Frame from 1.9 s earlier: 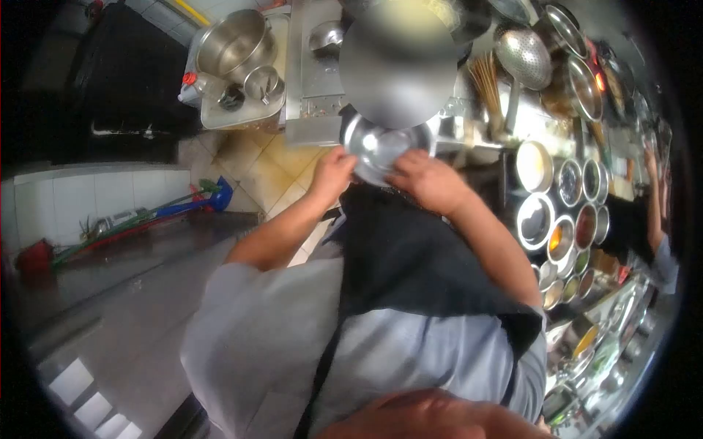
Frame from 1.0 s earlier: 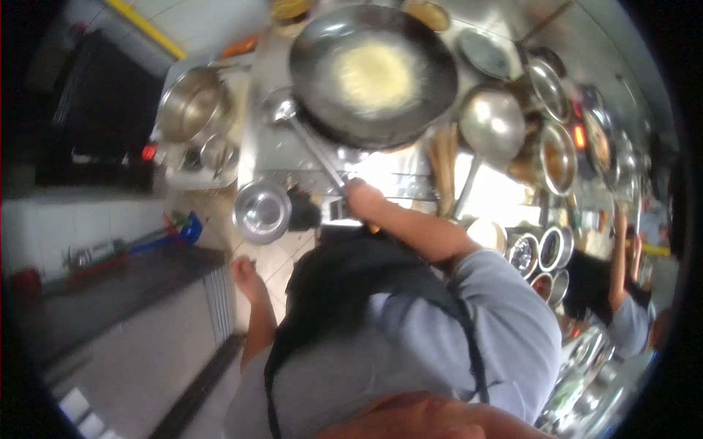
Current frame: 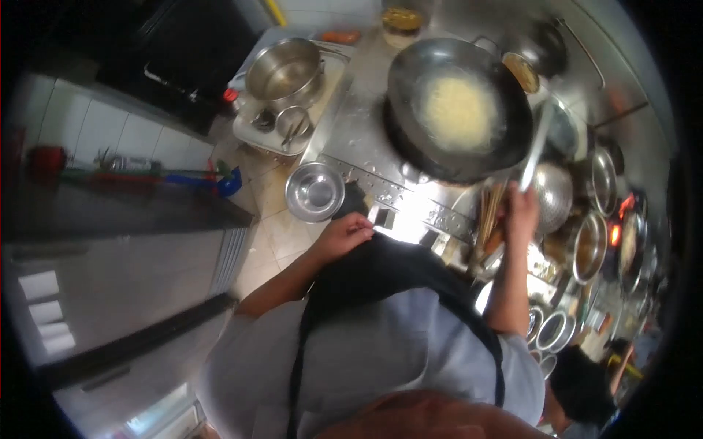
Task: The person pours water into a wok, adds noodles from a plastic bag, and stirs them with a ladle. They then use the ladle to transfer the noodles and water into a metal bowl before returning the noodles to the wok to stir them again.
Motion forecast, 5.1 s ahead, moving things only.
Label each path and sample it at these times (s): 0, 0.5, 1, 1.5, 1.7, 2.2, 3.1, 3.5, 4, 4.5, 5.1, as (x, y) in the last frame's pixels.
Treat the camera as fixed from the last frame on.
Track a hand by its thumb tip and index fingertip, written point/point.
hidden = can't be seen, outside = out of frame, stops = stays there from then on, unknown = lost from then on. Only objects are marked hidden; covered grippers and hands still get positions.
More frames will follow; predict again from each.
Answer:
long steel ladle with wooden grip: (542, 130) (577, 157) (565, 147) (563, 117) (535, 82) (380, 32) (310, 88) (372, 127) (521, 126) (583, 131) (574, 138)
left hand: (368, 230)/(368, 225) (362, 233)/(362, 227) (366, 236)/(367, 231) (361, 233)/(362, 229) (353, 234)/(354, 230) (313, 242)/(315, 237) (311, 238)/(313, 234) (330, 232)/(332, 225) (346, 237)/(347, 232) (361, 235)/(364, 229) (366, 236)/(365, 229)
right hand: (514, 182)/(513, 182) (568, 171)/(569, 171) (579, 145)/(576, 147) (576, 126)/(563, 124) (557, 97)/(539, 91) (382, 31)/(364, 40) (318, 135)/(324, 128) (399, 201)/(401, 187) (500, 183)/(505, 174) (590, 137)/(590, 141) (583, 139)/(581, 143)

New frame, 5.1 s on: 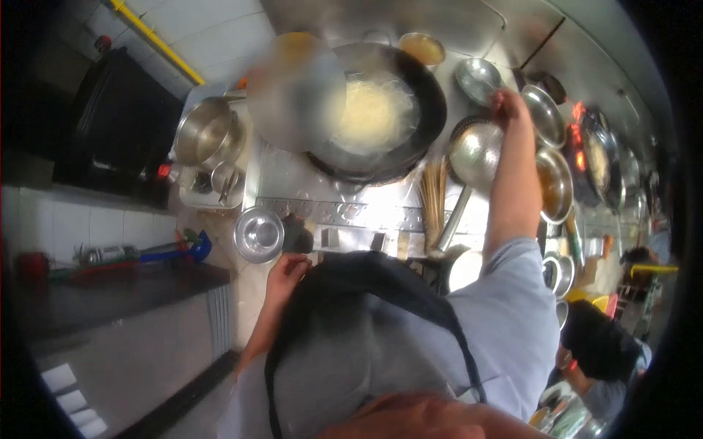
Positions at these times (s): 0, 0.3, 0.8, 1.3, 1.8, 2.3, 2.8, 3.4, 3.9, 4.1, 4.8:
long steel ladle with wooden grip: (491, 88) (489, 83) (488, 80) (486, 74) (488, 75) (491, 76) (491, 79) (451, 58) (264, 86) (219, 113) (375, 109)
left hand: (304, 261)/(303, 255) (300, 270)/(298, 265) (284, 329)/(284, 328) (287, 324)/(286, 322) (286, 324)/(286, 322) (283, 322)/(282, 320) (281, 318)/(283, 322) (279, 311)/(279, 312) (272, 310)/(273, 314) (279, 318)/(279, 318) (242, 294)/(244, 296)
right hand: (498, 85)/(497, 90) (499, 81)/(494, 86) (502, 75)/(504, 80) (500, 69)/(501, 71) (500, 68)/(502, 73) (504, 66)/(505, 69) (499, 72)/(501, 75) (468, 62)/(457, 67) (282, 78)/(279, 90) (230, 111)/(233, 117) (384, 176)/(397, 149)

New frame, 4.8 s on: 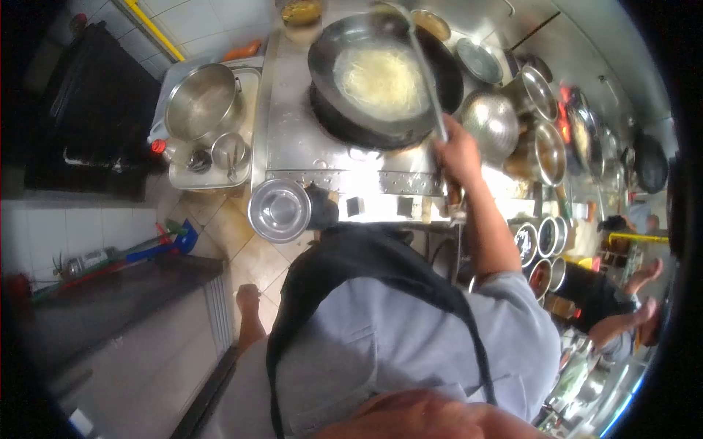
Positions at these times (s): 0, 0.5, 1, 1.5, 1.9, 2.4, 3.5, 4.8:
long steel ladle with wooden grip: (425, 75) (439, 114) (436, 129) (453, 114) (428, 122) (444, 88) (475, 118) (438, 88)
left hand: (252, 282)/(254, 284) (275, 273)/(276, 276) (291, 276)/(290, 278) (295, 272)/(295, 274) (298, 272)/(297, 273) (299, 282)/(298, 285) (289, 272)/(290, 275) (299, 282)/(297, 283)
right hand: (436, 137)/(443, 113) (449, 150)/(442, 147) (470, 167)/(450, 161) (491, 188)/(486, 159) (465, 179)/(460, 156) (466, 139)/(464, 117) (493, 171)/(483, 157) (460, 135)/(457, 110)

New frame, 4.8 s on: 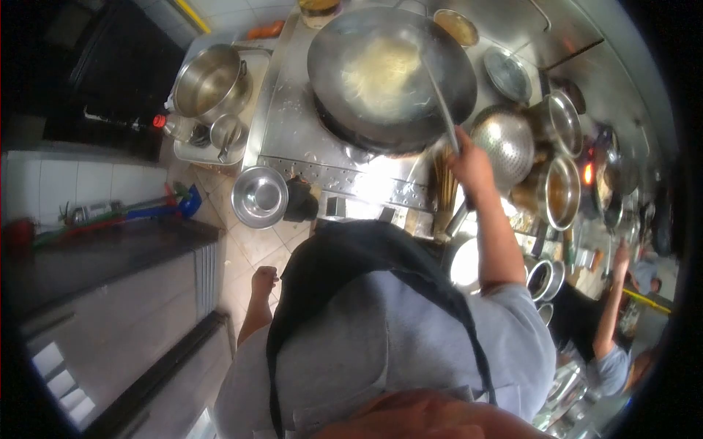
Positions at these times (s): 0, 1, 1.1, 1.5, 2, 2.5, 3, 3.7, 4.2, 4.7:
long steel ladle with wooden grip: (438, 97) (446, 111) (459, 107) (462, 120) (447, 102) (476, 85) (423, 109) (313, 109) (299, 116) (291, 127)
large perforated steel skimmer: (503, 148) (503, 148) (503, 148) (503, 148) (503, 148) (503, 148) (503, 148) (503, 152) (521, 114) (522, 122)
left hand: (275, 267)/(274, 268) (271, 259)/(270, 259) (271, 259)/(270, 260) (272, 263)/(270, 262) (223, 249)/(221, 250) (254, 196)/(253, 191) (372, 217)/(383, 201) (314, 183)/(314, 165) (299, 188)/(297, 166) (292, 202)/(290, 181)
right hand: (454, 154)/(457, 125) (458, 174)/(464, 148) (467, 177)/(476, 149) (466, 187)/(476, 160) (466, 174)/(469, 138) (511, 153)/(511, 143) (407, 171)/(405, 163) (471, 213)/(469, 210) (478, 215)/(483, 204) (482, 205)/(485, 197)

